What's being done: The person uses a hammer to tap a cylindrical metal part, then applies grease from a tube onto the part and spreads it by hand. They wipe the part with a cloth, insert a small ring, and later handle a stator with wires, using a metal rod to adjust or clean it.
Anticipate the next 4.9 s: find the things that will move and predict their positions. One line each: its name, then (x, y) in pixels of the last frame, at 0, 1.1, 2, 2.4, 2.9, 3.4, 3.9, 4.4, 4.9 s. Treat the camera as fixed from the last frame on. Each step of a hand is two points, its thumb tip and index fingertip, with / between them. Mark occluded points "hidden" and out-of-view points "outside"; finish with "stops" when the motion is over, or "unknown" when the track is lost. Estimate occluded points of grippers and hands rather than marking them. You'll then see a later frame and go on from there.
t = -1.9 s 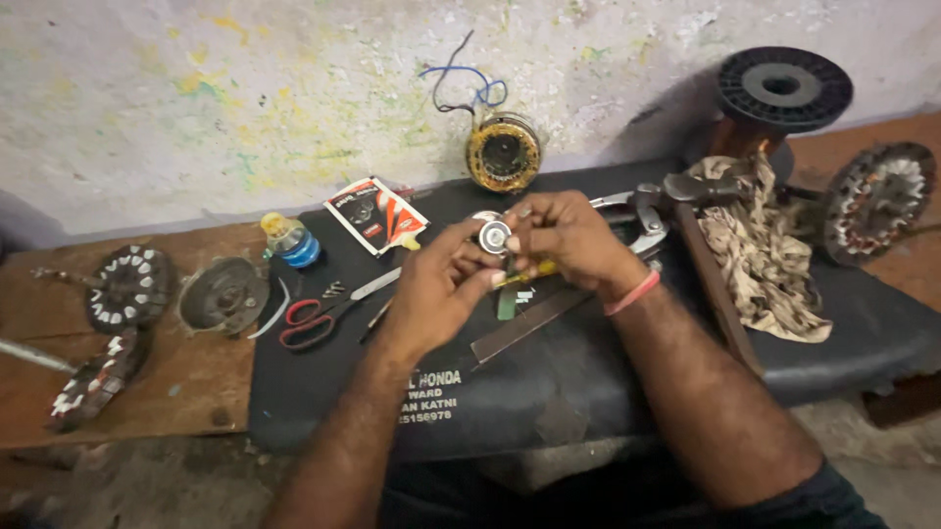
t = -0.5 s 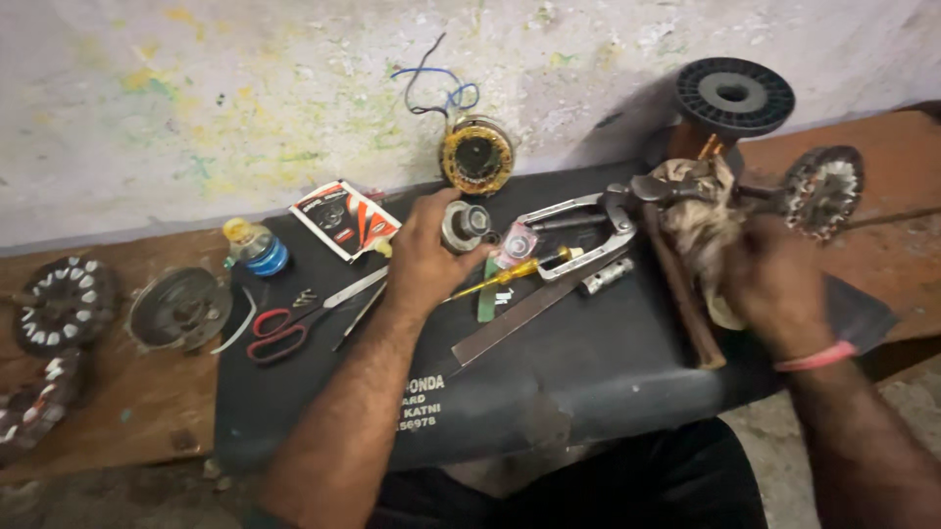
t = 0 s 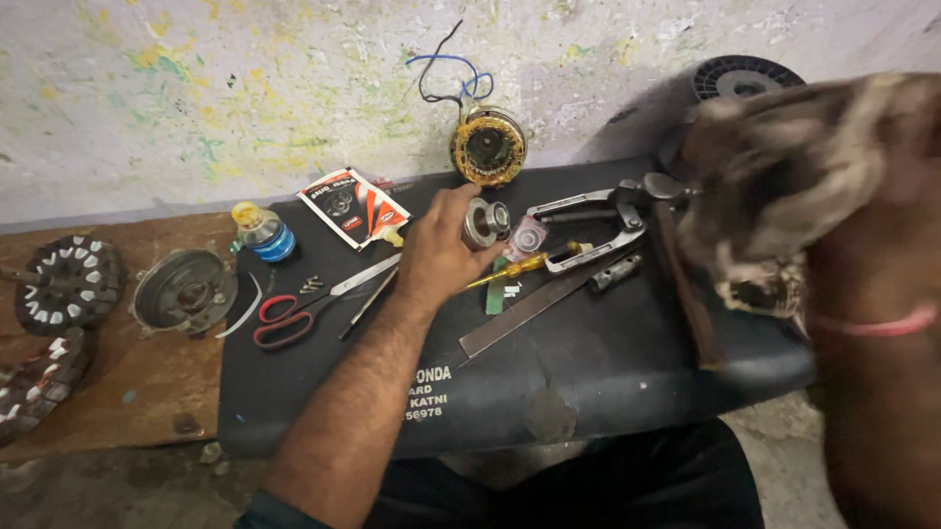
metal rotor with shaft: (482, 225) (496, 239) (494, 237) (495, 237) (495, 233) (499, 252) (503, 240) (496, 230) (499, 240)
beige cloth rag: hidden (662, 265) (657, 266) (657, 267) (646, 248) (646, 264) (654, 263) stops
left hand: (505, 248)/(477, 186) (512, 264)/(507, 204) (509, 260)/(496, 196) (510, 256)/(494, 199) (513, 253)/(496, 194) (510, 264)/(514, 207) (517, 266)/(504, 197) (512, 251)/(487, 183) (515, 269)/(497, 192)

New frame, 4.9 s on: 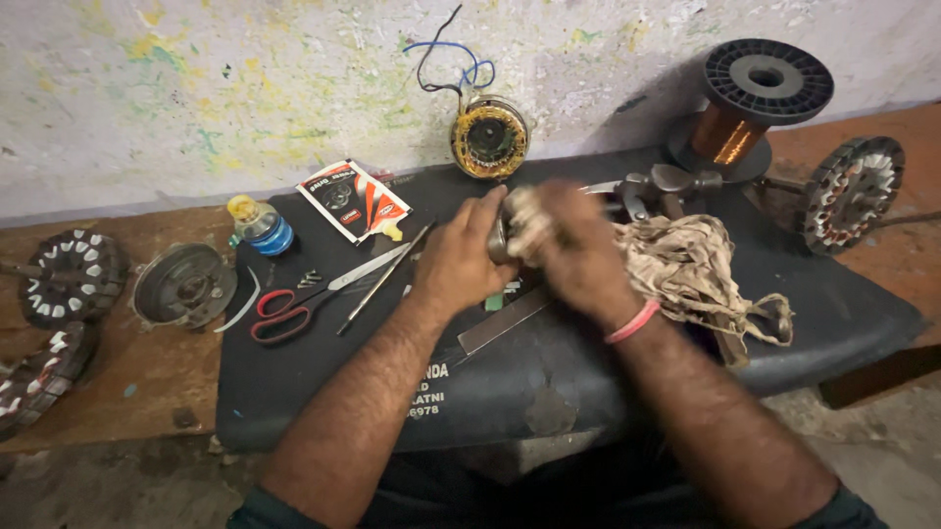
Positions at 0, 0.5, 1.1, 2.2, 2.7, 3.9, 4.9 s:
metal rotor with shaft: (498, 237) (497, 243) (497, 235) (462, 214) stops
beige cloth rag: (665, 264) (660, 264) (664, 266) (736, 203) stops
red plastic bearing packet: hidden hidden hidden (526, 232) (520, 182) (494, 238) (502, 228)
left hand: (515, 266)/(496, 187) (515, 271)/(507, 191) (513, 264)/(500, 180) (491, 227)/(453, 187) (494, 212)/(469, 178) (486, 215)/(486, 212) (505, 237)/(506, 227)
right hand: (540, 221)/(542, 187) (521, 255)/(524, 223) (523, 254)/(526, 208) (544, 238)/(529, 200) (526, 197)/(521, 164) (499, 218)/(501, 209) (540, 188)/(526, 185)

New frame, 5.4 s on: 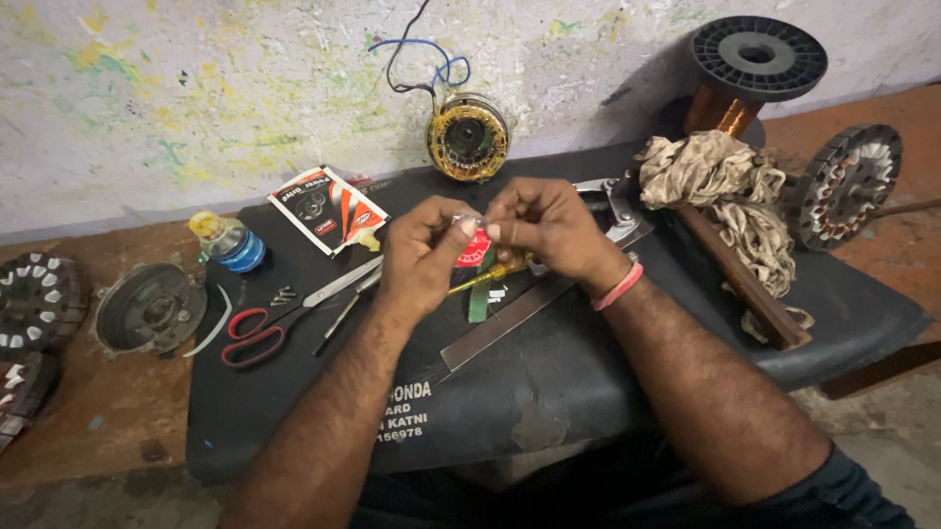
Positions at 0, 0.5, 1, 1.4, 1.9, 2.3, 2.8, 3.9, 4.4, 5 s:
metal rotor with shaft: (440, 224) (440, 224) (440, 224) (440, 224) hidden hidden hidden (435, 230) (426, 205) (394, 181)
red plastic bearing packet: (472, 244) (478, 255) (474, 256) (459, 238) (442, 216) (452, 210) (463, 233) hidden (616, 165) (616, 165)
torn red plastic strip: hidden hidden hidden (476, 227) (588, 253) (679, 274) stops
shiny ball bearing: hidden hidden hidden (425, 239) (451, 233) (464, 225) (479, 226) (556, 156) (533, 168) (506, 189)
left hand: (471, 225)/(474, 222) (476, 221)/(473, 228) (472, 220)/(472, 234) (412, 190)/(423, 212) (448, 234)/(460, 195) (465, 223)/(468, 185) (461, 216)/(474, 184) (448, 257)/(422, 191) (454, 225)/(415, 175) (370, 195)/(354, 153)
right hand: (491, 230)/(494, 228) (485, 241)/(506, 242) (481, 252)/(496, 249) (494, 218)/(496, 224) (591, 161)/(605, 144) (482, 231)/(493, 202) (479, 249)/(488, 218) (555, 164)/(566, 153) (519, 191)/(543, 162) (503, 207)/(499, 170)

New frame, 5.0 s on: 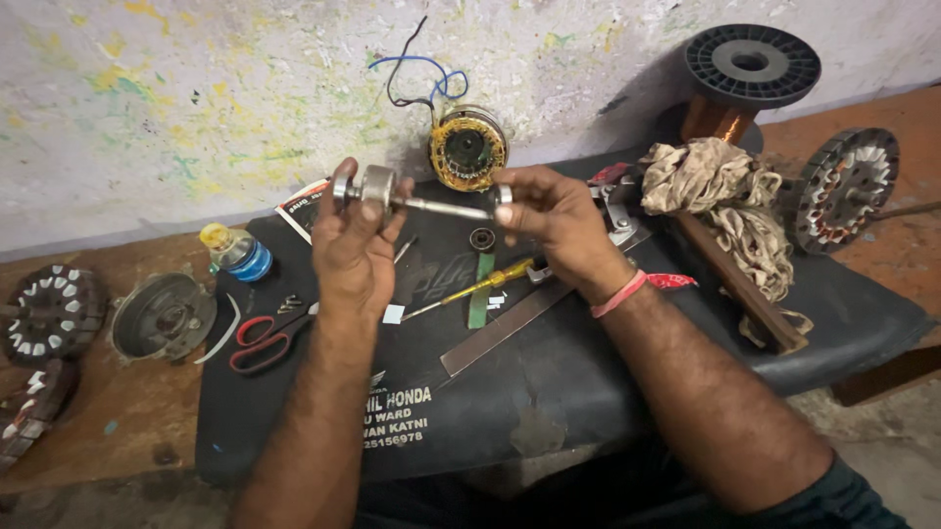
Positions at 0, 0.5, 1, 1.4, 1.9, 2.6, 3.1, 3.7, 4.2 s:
metal rotor with shaft: (394, 193) (389, 193) (402, 195) (436, 216) (445, 220) (462, 234) (464, 241) stops
shiny ball bearing: (503, 198) (486, 234) (511, 199) (540, 174) (537, 162) (494, 213) (496, 224) stops
left hand: (371, 207)/(356, 166) (366, 203)/(361, 172) (388, 209)/(376, 170) (454, 245)/(430, 185) (477, 239)/(433, 202) (485, 264)/(464, 214) (486, 269)/(470, 224) (482, 264)/(473, 230) (479, 265)/(473, 232)
right hand: (500, 216)/(496, 181) (489, 245)/(486, 221) (510, 201)/(499, 180) (539, 177)/(527, 157) (554, 165)/(538, 147) (505, 232)/(493, 203) (507, 240)/(500, 216) (502, 243)/(504, 221) (497, 249)/(498, 227)

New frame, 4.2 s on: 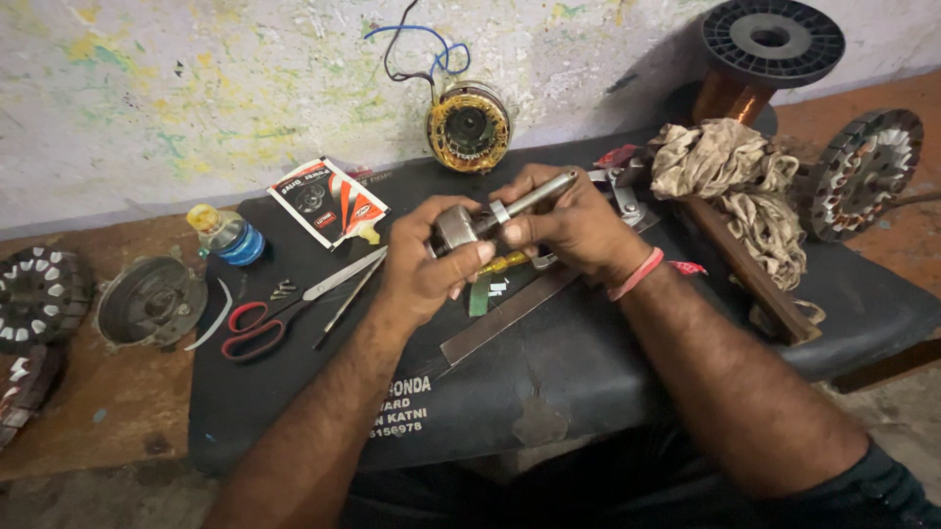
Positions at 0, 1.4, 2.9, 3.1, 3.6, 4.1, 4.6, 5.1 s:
left hand: (485, 251)/(479, 216) (486, 253)/(475, 197) (497, 254)/(484, 212) (498, 254)/(484, 213) (484, 242)/(472, 205) stops
right hand: (505, 234)/(506, 210) (500, 249)/(486, 202) (498, 235)/(498, 217) (501, 235)/(496, 215) (506, 226)/(496, 197) (500, 231)/(491, 206) (496, 239)/(485, 200) (523, 200)/(520, 181)

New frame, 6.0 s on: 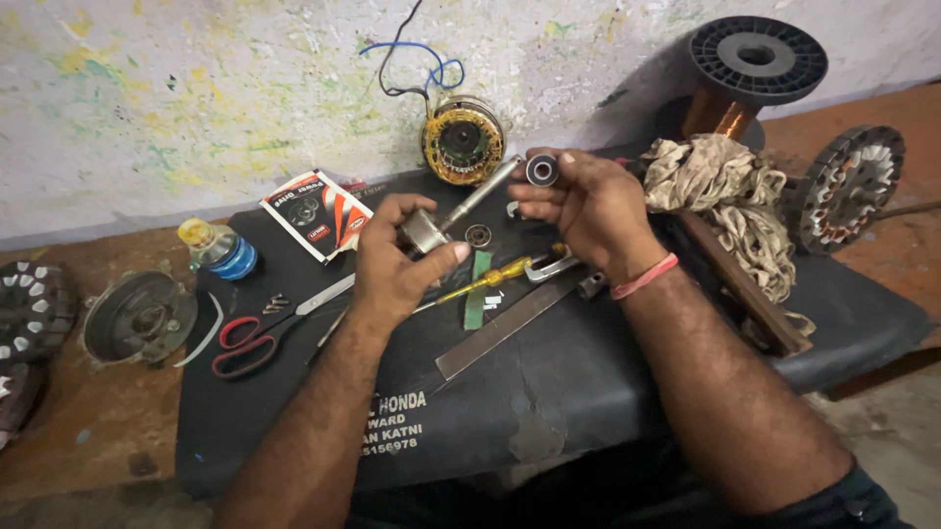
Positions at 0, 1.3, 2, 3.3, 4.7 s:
metal rotor with shaft: (434, 228) (454, 237) (458, 240) (455, 245) (311, 284)
shiny ball bearing: (543, 170) (488, 202) (491, 221) (487, 228) hidden
left hand: (461, 251)/(434, 211) (485, 261)/(449, 215) (487, 270)/(459, 217) (485, 272)/(464, 225) (334, 308)/(293, 256)
right hand: (567, 159)/(534, 158) (508, 207)/(504, 167) (499, 240)/(498, 216) (492, 250)/(493, 229) (485, 217)/(487, 216)

